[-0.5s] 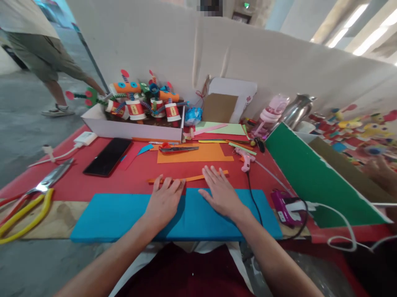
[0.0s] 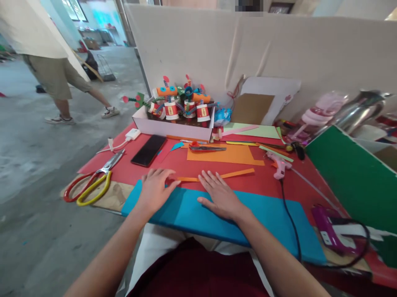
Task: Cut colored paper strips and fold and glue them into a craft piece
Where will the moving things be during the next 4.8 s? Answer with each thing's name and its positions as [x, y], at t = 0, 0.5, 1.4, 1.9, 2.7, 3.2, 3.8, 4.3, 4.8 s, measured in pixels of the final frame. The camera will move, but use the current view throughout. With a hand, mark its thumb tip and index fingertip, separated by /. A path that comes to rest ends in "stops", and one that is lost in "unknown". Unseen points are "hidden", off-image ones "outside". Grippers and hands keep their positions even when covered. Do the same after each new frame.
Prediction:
creased orange paper strip: [208, 178] [228, 163] [237, 167] [238, 167] [239, 170] [240, 171] [241, 172] stops
left hand: [178, 179]/[177, 174] [201, 147]/[207, 151] [221, 155]/[221, 155] [220, 155]/[219, 155] [223, 155]/[218, 156] [223, 155]/[218, 155] [223, 157]/[218, 157] [222, 156]/[217, 156] [221, 147]/[217, 153]
right hand: [197, 199]/[197, 177] [210, 164]/[207, 158] [220, 154]/[217, 162] stops

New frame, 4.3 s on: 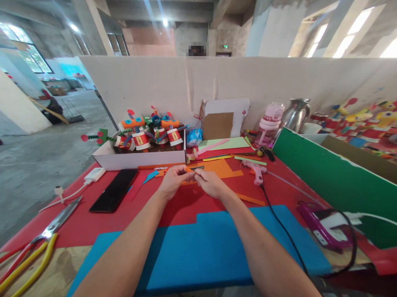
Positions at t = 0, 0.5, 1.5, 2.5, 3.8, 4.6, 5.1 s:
creased orange paper strip: [221, 188] [222, 187] [215, 184] [204, 174] [212, 170] [199, 162] [204, 165]
left hand: [197, 174]/[192, 176] [193, 165]/[192, 173] [192, 167]/[187, 172] [180, 162]/[178, 168] [196, 168]/[193, 176] [178, 162]/[177, 167] [184, 164]/[183, 169]
right hand: [195, 176]/[195, 182] [197, 174]/[197, 182] [196, 177]/[198, 184] [206, 174]/[208, 182] [197, 164]/[198, 173] [233, 149]/[231, 159] [196, 165]/[198, 175]

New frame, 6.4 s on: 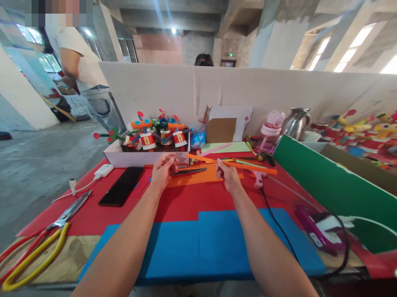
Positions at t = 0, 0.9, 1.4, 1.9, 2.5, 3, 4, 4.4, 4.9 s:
creased orange paper strip: [232, 164] [206, 176] [207, 185] [205, 172] [229, 157] [227, 160] [212, 184] [213, 187] [213, 187]
left hand: [175, 157]/[176, 159] [203, 188]/[198, 202] [201, 197]/[195, 211] [203, 184]/[202, 193] [204, 182]/[200, 193] [203, 184]/[196, 196] [187, 194]/[175, 198] stops
right hand: [216, 158]/[218, 169] [209, 163]/[215, 175] [245, 150]/[242, 161] [199, 172]/[199, 178] [219, 158]/[219, 165] [220, 158]/[221, 166] unknown

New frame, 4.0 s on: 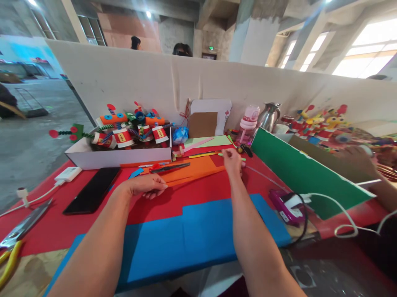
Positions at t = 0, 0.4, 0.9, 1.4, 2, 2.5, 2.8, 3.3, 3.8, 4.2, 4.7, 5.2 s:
flat orange paper strip: [194, 175] [194, 175] [194, 175] [194, 175] [194, 175] [194, 175] [194, 175] [196, 172] [197, 166] stops
left hand: [170, 189]/[157, 195] [172, 189]/[159, 196] [173, 188]/[160, 195] [173, 187]/[161, 195] [175, 185]/[163, 194] [176, 184]/[164, 194] [176, 184]/[164, 193] [176, 185]/[165, 193] [176, 182]/[166, 192] [174, 178]/[165, 188] [172, 172]/[169, 174] [171, 180]/[180, 176]

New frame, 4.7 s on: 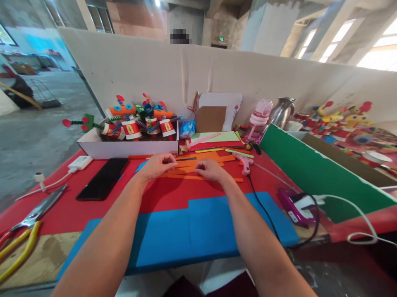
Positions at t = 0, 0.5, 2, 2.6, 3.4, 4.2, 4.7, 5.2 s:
creased orange paper strip: [203, 177] [204, 178] [205, 178] [206, 183] [208, 180] [213, 174] stops
pink paper strip: [204, 139] [204, 139] [204, 139] [204, 139] [204, 139] [213, 136] [215, 135] [197, 137]
left hand: [179, 165]/[176, 168] [178, 173]/[187, 170] [162, 149]/[162, 154] [165, 152]/[164, 157] [166, 151]/[166, 157] [198, 143]/[198, 143] [202, 136]/[202, 140] [187, 147]/[184, 156]
right hand: [194, 171]/[195, 173] [186, 168]/[190, 175] [181, 182]/[179, 179] [182, 184]/[180, 182] [181, 174]/[180, 174] [175, 183]/[175, 178] [179, 182]/[178, 182] [185, 171]/[179, 171]

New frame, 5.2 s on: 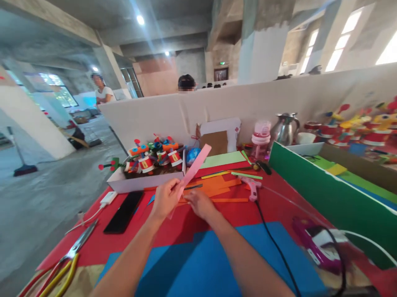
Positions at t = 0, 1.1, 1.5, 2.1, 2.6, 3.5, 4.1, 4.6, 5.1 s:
pink paper strip: [191, 173] [192, 218] [214, 190] [199, 214] [203, 222] [202, 220] stops
left hand: [184, 182]/[183, 190] [180, 219]/[187, 220] [181, 208]/[181, 201] [179, 215]/[185, 212] [180, 227]/[183, 228] [183, 221]/[179, 227] stops
right hand: [189, 201]/[184, 200] [201, 215]/[194, 211] [207, 194]/[209, 196] [203, 225]/[204, 214] [198, 227]/[196, 224] [201, 218]/[201, 220] [201, 218]/[203, 219] [197, 216]/[196, 221] [193, 222]/[197, 221]

